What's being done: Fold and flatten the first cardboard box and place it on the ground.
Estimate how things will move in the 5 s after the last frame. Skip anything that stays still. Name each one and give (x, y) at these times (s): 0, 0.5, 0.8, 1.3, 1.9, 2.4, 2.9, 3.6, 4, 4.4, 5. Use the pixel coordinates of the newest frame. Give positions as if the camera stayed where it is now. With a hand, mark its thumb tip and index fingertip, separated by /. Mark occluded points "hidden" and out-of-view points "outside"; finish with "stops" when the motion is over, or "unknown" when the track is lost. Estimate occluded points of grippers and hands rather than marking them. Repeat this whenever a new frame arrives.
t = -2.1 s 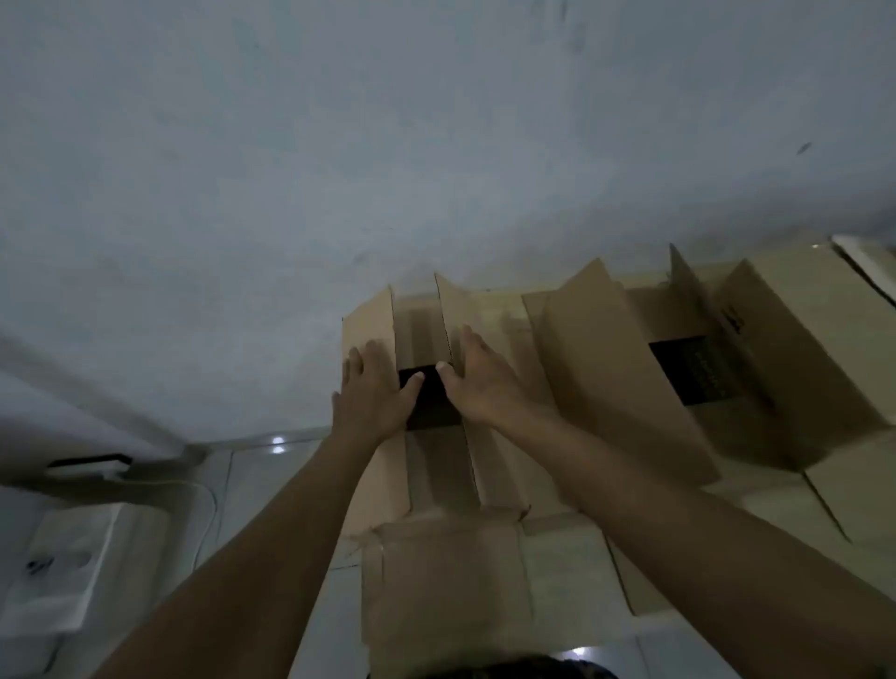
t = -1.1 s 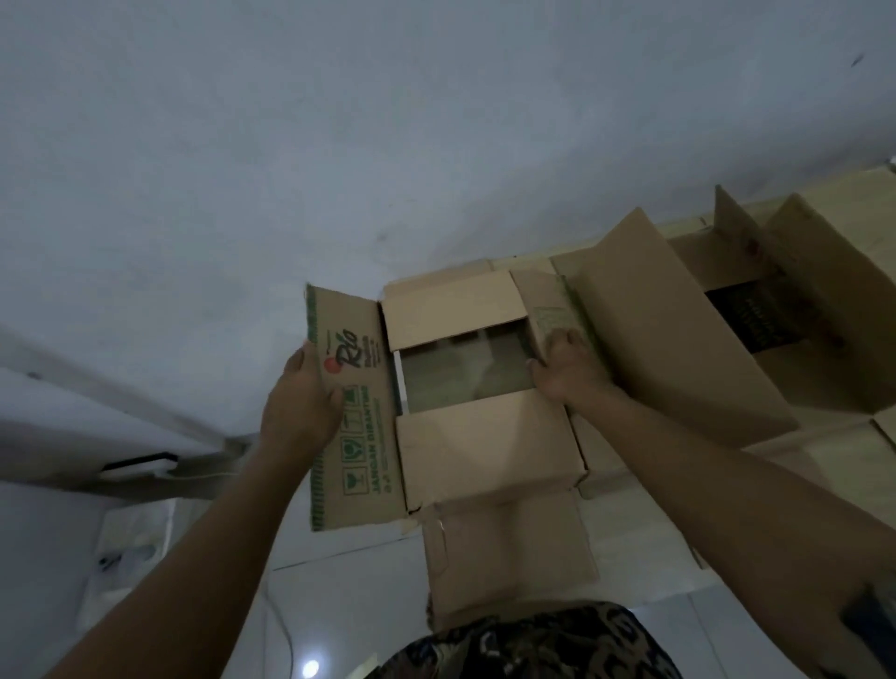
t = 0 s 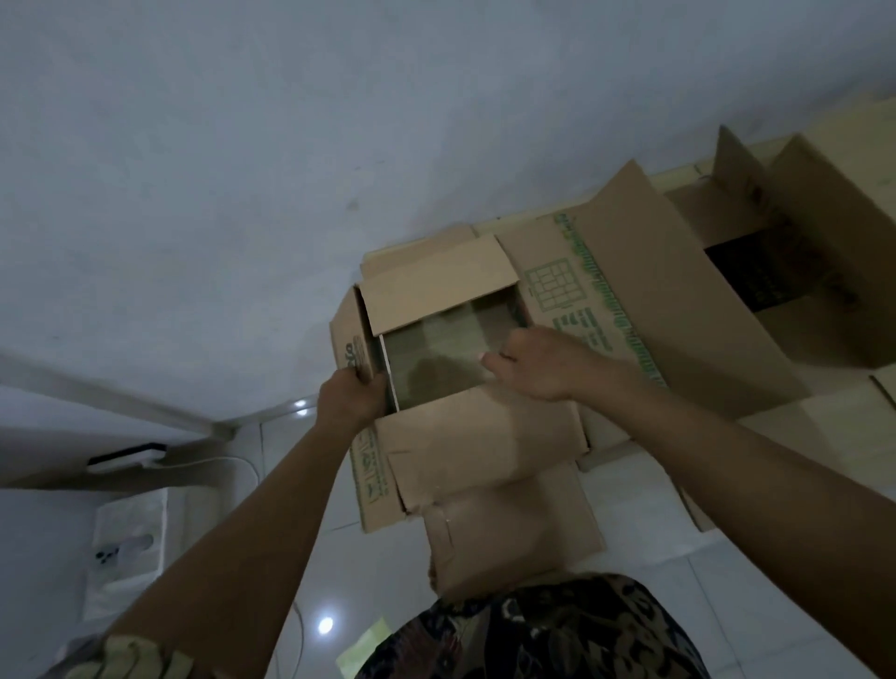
cardboard box with green print: (459, 371) (466, 405) (465, 396) (460, 391) (463, 393) (470, 394) (455, 409) (440, 433) (467, 402) (478, 366) (466, 393)
left hand: (381, 371)/(364, 377) (426, 367)/(424, 340) (424, 327)/(418, 267) (421, 269)/(411, 273) (378, 324)/(352, 296) (334, 375)/(307, 390) (310, 384)/(297, 389) (427, 404)/(446, 404) (406, 378)/(415, 374) (366, 341)/(405, 368) (382, 372)/(377, 381)
right hand: (476, 348)/(518, 383) (470, 504)/(490, 469) (469, 483)/(519, 481) (472, 462)/(532, 476) (569, 376)/(582, 362) (562, 368)/(598, 357) (571, 350)/(588, 332) (457, 283)/(448, 302) (513, 326)/(489, 292) (565, 280)/(542, 256) (557, 318)/(546, 306)

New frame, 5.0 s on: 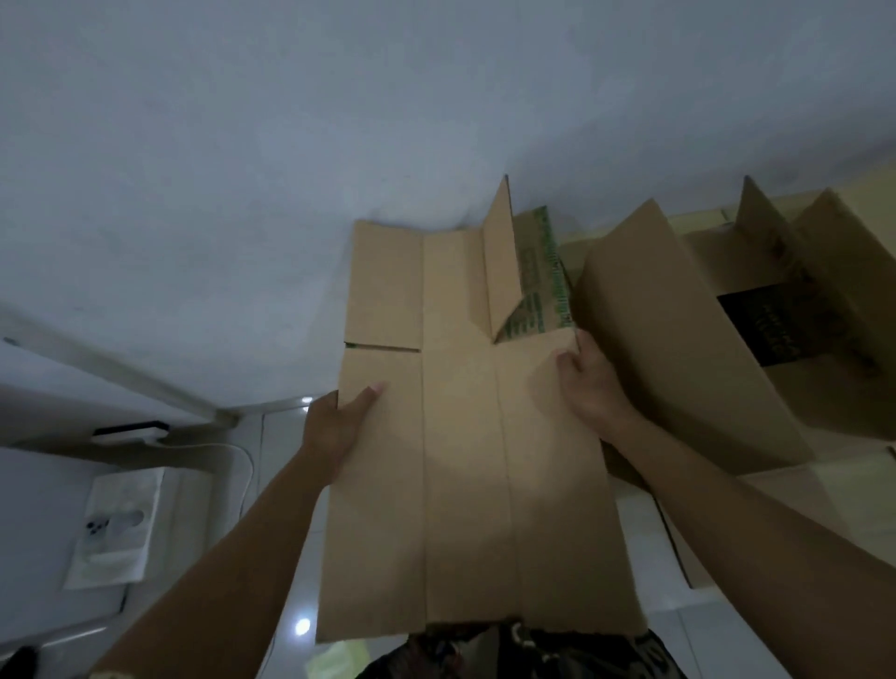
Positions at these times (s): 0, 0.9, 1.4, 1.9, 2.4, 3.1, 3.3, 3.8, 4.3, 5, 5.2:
cardboard box with green print: (462, 413) (448, 433) (438, 436) (438, 409) (703, 459) outside outside outside outside outside outside
left hand: (381, 381)/(376, 390) (369, 343)/(352, 377) (350, 355)/(344, 371) (333, 311)/(327, 324) (591, 267)/(535, 294) outside outside outside outside outside outside
right hand: (563, 348)/(554, 334) (505, 323)/(541, 352) (499, 343)/(516, 372) (527, 320)/(548, 335) outside unknown

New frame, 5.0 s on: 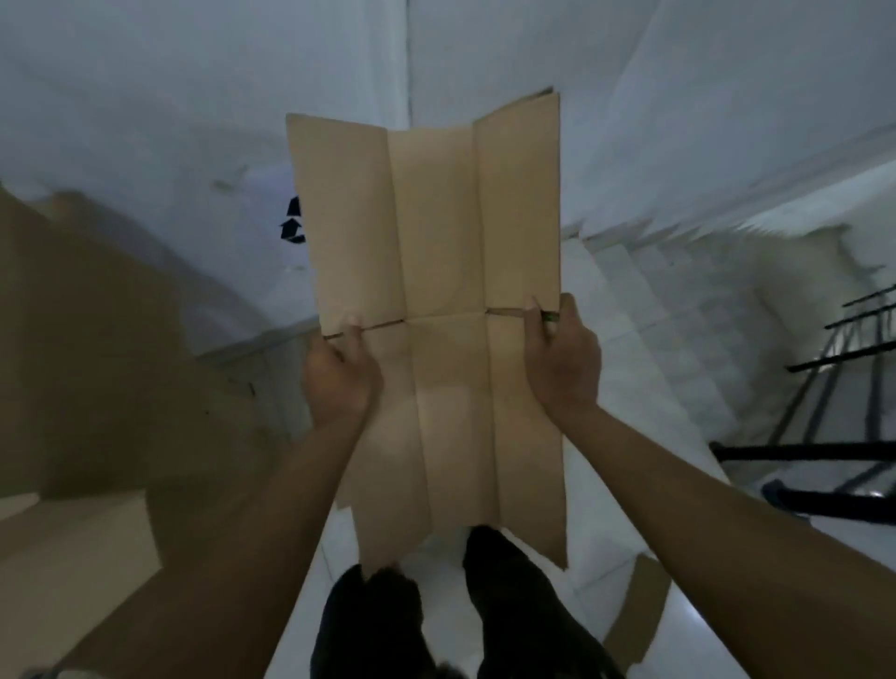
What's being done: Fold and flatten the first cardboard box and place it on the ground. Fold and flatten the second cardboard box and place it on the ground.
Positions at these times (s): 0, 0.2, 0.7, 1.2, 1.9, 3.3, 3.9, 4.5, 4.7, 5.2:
cardboard box with green print: (448, 343) (424, 369) (390, 410) (378, 411) (373, 401) (120, 639) hidden hidden hidden hidden
left hand: (346, 318)/(339, 337) (343, 341)/(340, 362) (331, 388)/(323, 403) (323, 390)/(319, 401) (342, 387)/(325, 378) unknown
right hand: (533, 299)/(543, 319) (483, 315)/(494, 331) (417, 364)/(422, 368) (395, 362)/(403, 364) (385, 370)/(392, 352) unknown

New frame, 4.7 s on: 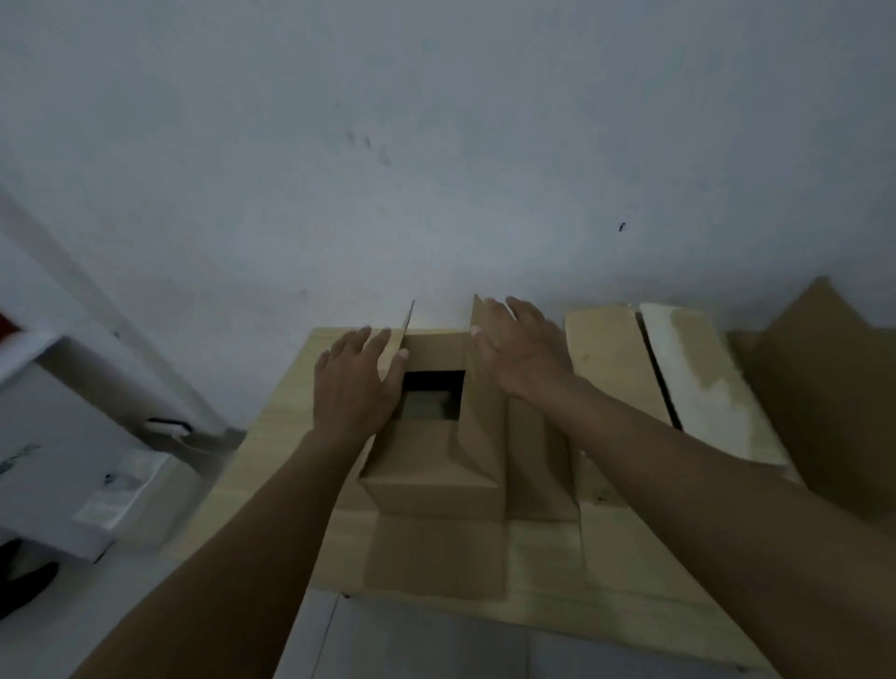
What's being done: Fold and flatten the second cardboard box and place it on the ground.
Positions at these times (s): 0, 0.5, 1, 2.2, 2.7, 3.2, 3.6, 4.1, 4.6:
cardboard box with dark handling symbols: (434, 420) (439, 410) (447, 410) (423, 422) (413, 402) (404, 414) (420, 431) (420, 431) (409, 430)
left hand: (400, 352)/(383, 332) (412, 356)/(393, 331) (391, 367)/(396, 355) (356, 402)/(352, 415) (371, 373)/(361, 338) (396, 329)/(382, 276) (412, 348)/(411, 328) (408, 343)/(398, 347) (348, 353)/(331, 333)
right hand: (479, 327)/(490, 300) (453, 364)/(476, 330) (507, 390)/(549, 346) (465, 408)/(498, 395) (406, 385)/(421, 397) (357, 439)/(390, 462) (344, 455)/(374, 494) (379, 442)/(388, 482) (477, 412)/(511, 408)

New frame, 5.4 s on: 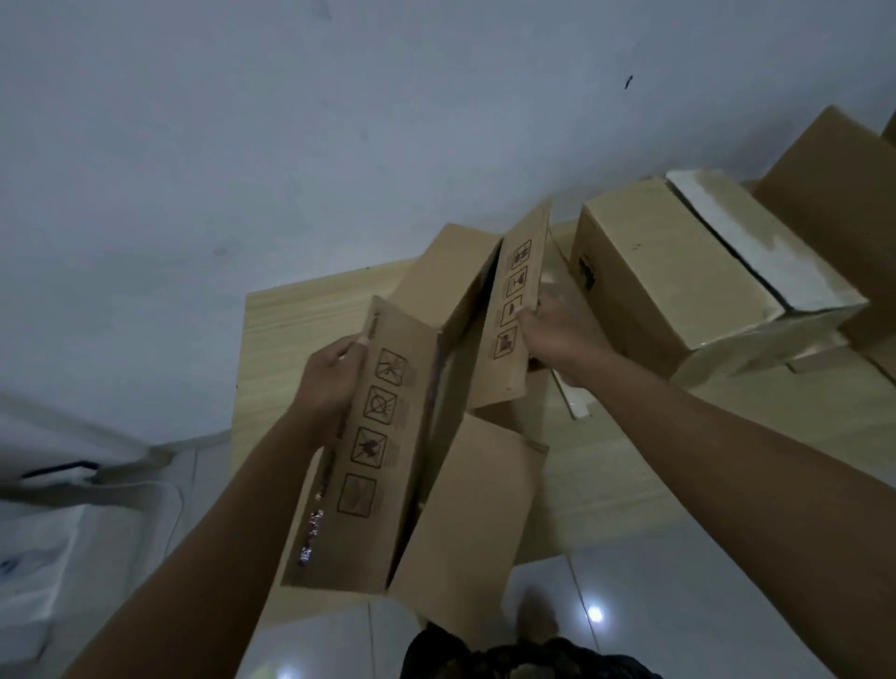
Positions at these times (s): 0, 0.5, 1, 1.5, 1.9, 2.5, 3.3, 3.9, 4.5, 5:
cardboard box with dark handling symbols: (451, 406) (471, 411) (458, 368) (463, 396) (477, 423) (475, 410) (460, 393) (521, 306) outside outside
left hand: (365, 336)/(384, 346) (465, 352)/(478, 348) (373, 350)/(377, 380) (384, 379)/(372, 401) (403, 404)/(379, 424) (411, 330)/(380, 365) (380, 306)/(373, 335) (384, 140)/(378, 211) outside outside
right hand: (522, 304)/(515, 300) (478, 316)/(479, 330) (510, 262)/(502, 255) (560, 314)/(557, 298) (572, 369)/(576, 363) (564, 362)/(581, 378) (537, 326)/(537, 339) (691, 195)/(680, 202) outside unknown

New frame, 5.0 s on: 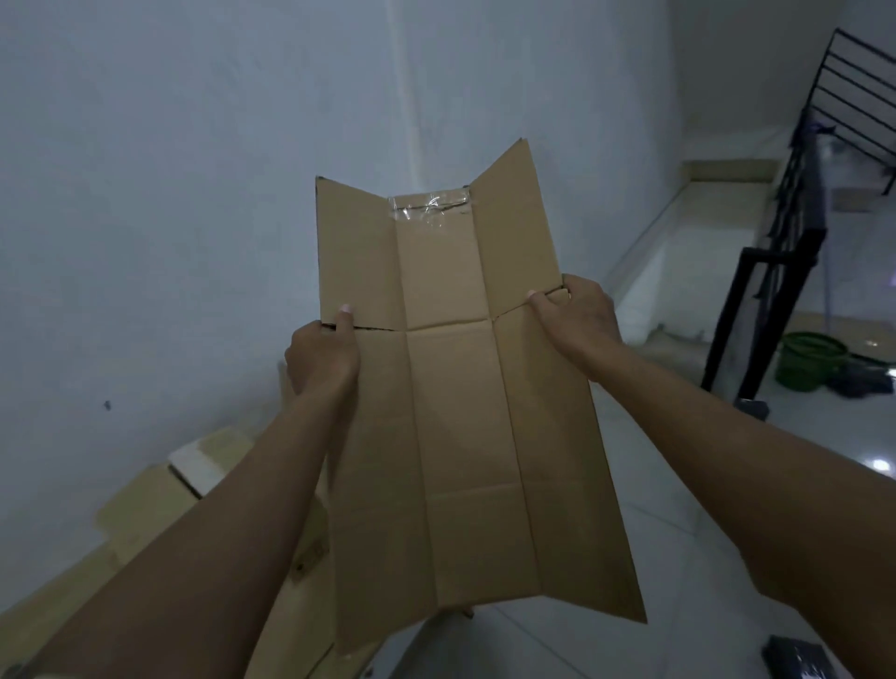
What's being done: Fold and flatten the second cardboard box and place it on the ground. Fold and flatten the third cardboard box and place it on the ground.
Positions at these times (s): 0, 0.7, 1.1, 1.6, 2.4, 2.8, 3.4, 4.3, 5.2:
cardboard box with dark handling symbols: (459, 392) (518, 290) (515, 291) (503, 372) (484, 481) (480, 497) (478, 502) (477, 482) (477, 482)
left hand: (341, 303)/(345, 344) (443, 266)/(448, 290) (454, 294)/(454, 312) (462, 383)/(464, 396) (442, 492)/(444, 503) (436, 509)/(432, 519) (452, 503)/(436, 507) (434, 327)/(418, 323) (297, 333)/(259, 324)
right hand: (532, 287)/(534, 300) (547, 239)/(549, 251) (519, 265)/(525, 275) (502, 353)/(507, 360) (474, 453)/(479, 456) (470, 464)/(471, 456) (469, 481)/(465, 472) (453, 315)/(446, 314) (347, 316)/(326, 303)

